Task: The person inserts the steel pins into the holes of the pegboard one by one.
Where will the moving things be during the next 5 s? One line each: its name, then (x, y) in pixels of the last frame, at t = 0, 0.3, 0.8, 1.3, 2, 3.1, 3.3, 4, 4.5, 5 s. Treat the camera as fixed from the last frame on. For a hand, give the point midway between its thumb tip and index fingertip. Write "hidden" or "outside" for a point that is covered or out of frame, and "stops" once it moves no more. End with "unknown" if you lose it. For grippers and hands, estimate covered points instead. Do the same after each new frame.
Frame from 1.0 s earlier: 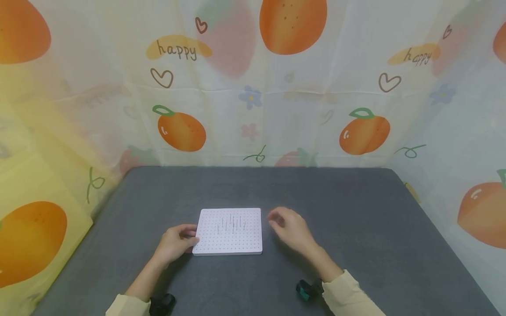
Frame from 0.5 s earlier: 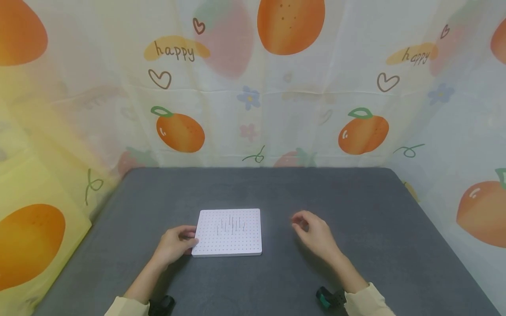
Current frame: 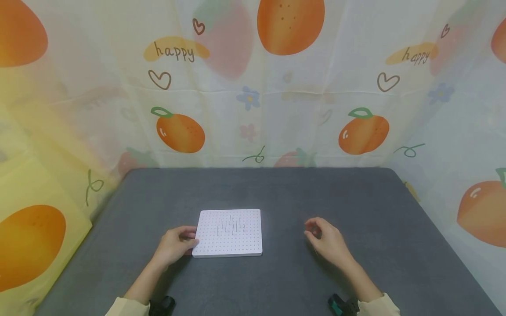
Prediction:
thin steel pin: hidden hidden (315, 243) (313, 242) (309, 243) (308, 235) (305, 232) (290, 226) (273, 227) (257, 229)
right hand: (300, 229) (304, 235) (306, 243) (307, 243) (307, 245) (305, 235) (302, 232) (286, 225) (270, 224) (256, 226)

